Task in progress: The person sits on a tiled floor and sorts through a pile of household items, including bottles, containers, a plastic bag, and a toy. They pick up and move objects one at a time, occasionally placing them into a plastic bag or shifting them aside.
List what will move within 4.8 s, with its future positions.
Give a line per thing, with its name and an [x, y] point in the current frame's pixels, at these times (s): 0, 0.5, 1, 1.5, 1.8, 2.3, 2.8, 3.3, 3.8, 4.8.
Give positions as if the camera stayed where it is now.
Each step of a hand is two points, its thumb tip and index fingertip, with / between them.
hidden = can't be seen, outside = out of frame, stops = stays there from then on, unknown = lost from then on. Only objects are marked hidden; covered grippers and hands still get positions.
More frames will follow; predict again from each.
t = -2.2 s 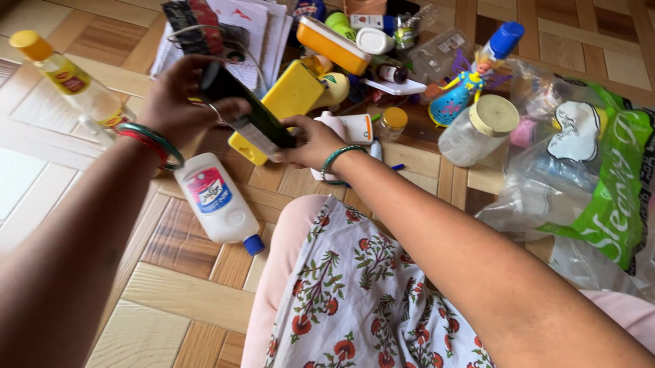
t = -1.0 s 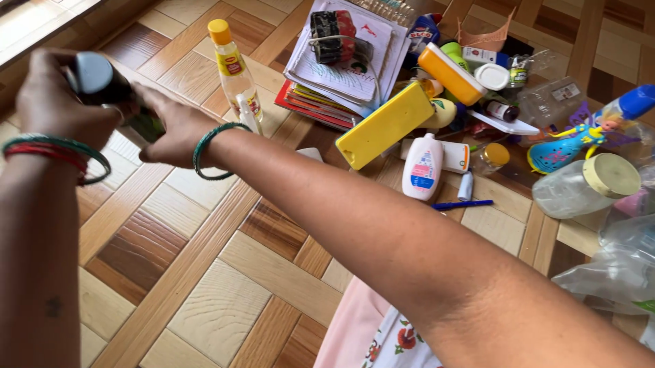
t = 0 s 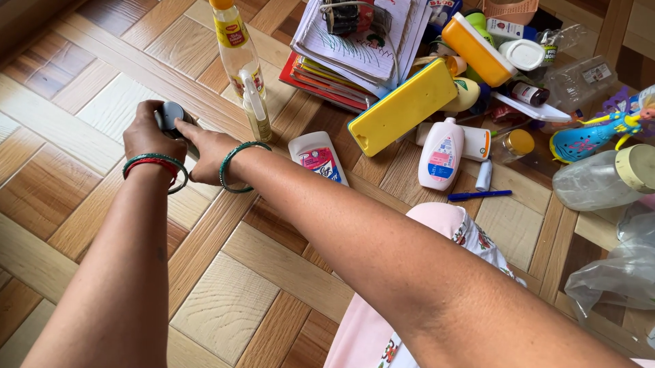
dark green bottle with black cap: [176, 125] [184, 132] [210, 161] [210, 161] hidden hidden hidden hidden hidden hidden
clear plastic bag with green label: [619, 266] [619, 266] [619, 266] [619, 266] [619, 266] outside outside outside outside outside
left hand: [184, 136]/[161, 109] [190, 140]/[153, 98] [165, 108]/[160, 72] [443, 110]/[482, 79] [559, 180]/[602, 161] [626, 286]/[638, 286] [591, 293]/[605, 278] [600, 273]/[607, 254] [589, 272]/[613, 251] [588, 262]/[578, 246]
right hand: [200, 174]/[176, 117] [202, 178]/[179, 119] [215, 138]/[208, 113] [429, 110]/[424, 102] [549, 168]/[551, 154] [641, 310]/[654, 309] [618, 284]/[631, 264] [623, 275]/[637, 263] [622, 263]/outside [601, 229]/[623, 217]

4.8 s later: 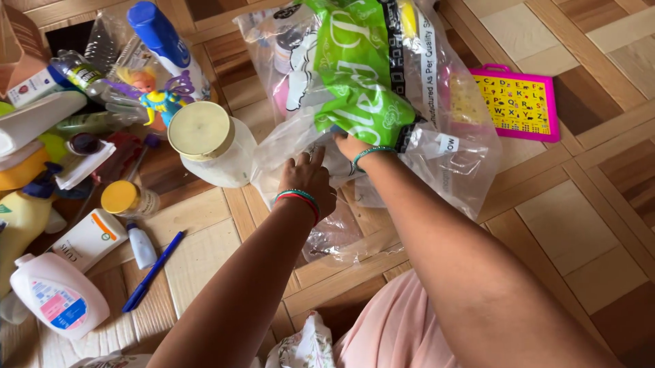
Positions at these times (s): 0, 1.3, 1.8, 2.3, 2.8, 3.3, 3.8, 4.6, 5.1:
clear plastic bag with green label: [368, 112] [361, 129] stops
clear hair oil bottle with blue cap: hidden [336, 155] [158, 145] [118, 164] [177, 199] [169, 221] [93, 186] [95, 191] [101, 205]
left hand: [330, 192]/[318, 181] [353, 154]/[333, 115] [50, 93]/[103, 107] [4, 147]/[75, 156] [137, 189]/[125, 187] [143, 218]/[103, 200] [126, 202]/[60, 182] [139, 215]/[111, 197] [154, 224]/[126, 197]
right hand: [335, 136]/[339, 111] [353, 183]/[339, 157] [267, 177]/[261, 153] [220, 138]/[222, 124] [252, 171]/[252, 158] [235, 251]/[247, 236] [163, 215]/[184, 207] [175, 246]/[173, 221] [177, 263]/[190, 237]

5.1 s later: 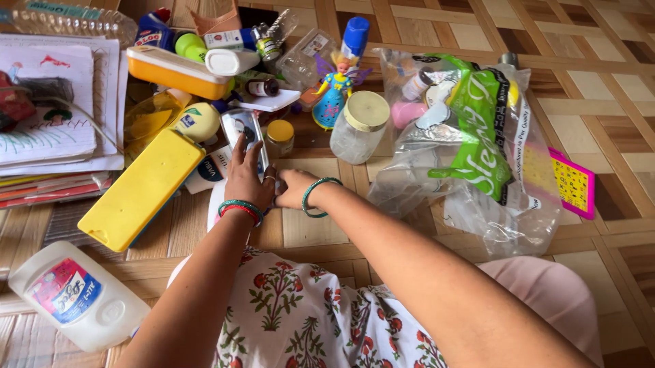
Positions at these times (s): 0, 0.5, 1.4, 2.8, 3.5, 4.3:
clear plastic bag with green label: [466, 143] [466, 143] [482, 151] [458, 143] [453, 143] [443, 140]
clear hair oil bottle with blue cap: [245, 141] [252, 158] stops
left hand: [271, 169]/[260, 142] [313, 186]/[313, 157] [408, 211]/[415, 200] [373, 188]/[380, 154] [384, 170]/[391, 138] [388, 162]/[386, 142]
right hand: [272, 207]/[282, 192] [317, 201]/[319, 190] [414, 194]/[414, 153] [395, 171]/[406, 149] [399, 163]/[405, 147] [391, 136]/[397, 130]

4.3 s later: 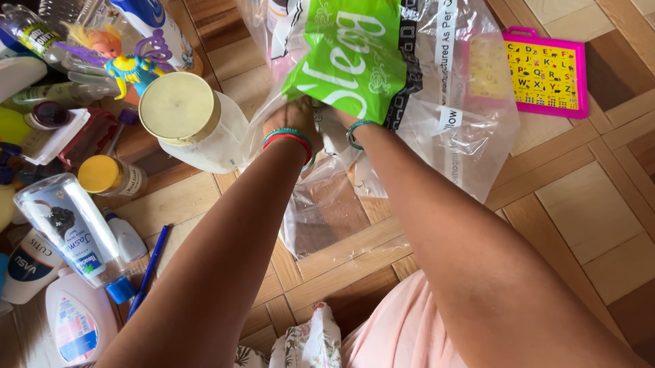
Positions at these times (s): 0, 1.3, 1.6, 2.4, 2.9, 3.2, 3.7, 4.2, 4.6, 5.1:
clear plastic bag with green label: [374, 87] [367, 75] [358, 70] [382, 124] stops
Natraj metal geometry box: hidden [332, 148] [362, 165] [256, 86] [194, 158] [172, 172] [156, 198] [198, 215] [219, 211] [261, 194]
left hand: [314, 135]/[305, 105] [326, 110]/[312, 114] [311, 97]/[303, 115] [152, 47]/[181, 55] [81, 109]/[118, 121] [49, 153]/[110, 150] [90, 191]/[71, 160] [126, 188]/[144, 172] [220, 233]/[219, 208] [215, 245]/[206, 215]
right hand: [317, 87]/[325, 72] [341, 116]/[341, 120] [376, 146]/[371, 143] [373, 66]/[347, 18] [263, 196]/[268, 130] [244, 185]/[239, 145] [226, 257]/[203, 214] [212, 272]/[229, 194] [229, 260]/[255, 198] [277, 235]/[291, 173]

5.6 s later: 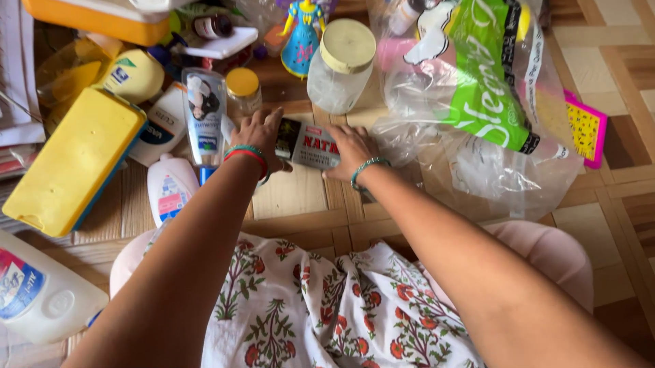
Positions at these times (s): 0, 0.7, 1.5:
left hand: [287, 172]/[279, 108] [288, 166]/[280, 123] [287, 155]/[283, 124]
right hand: [326, 177]/[326, 126] [327, 169]/[325, 124] [343, 173]/[328, 145]

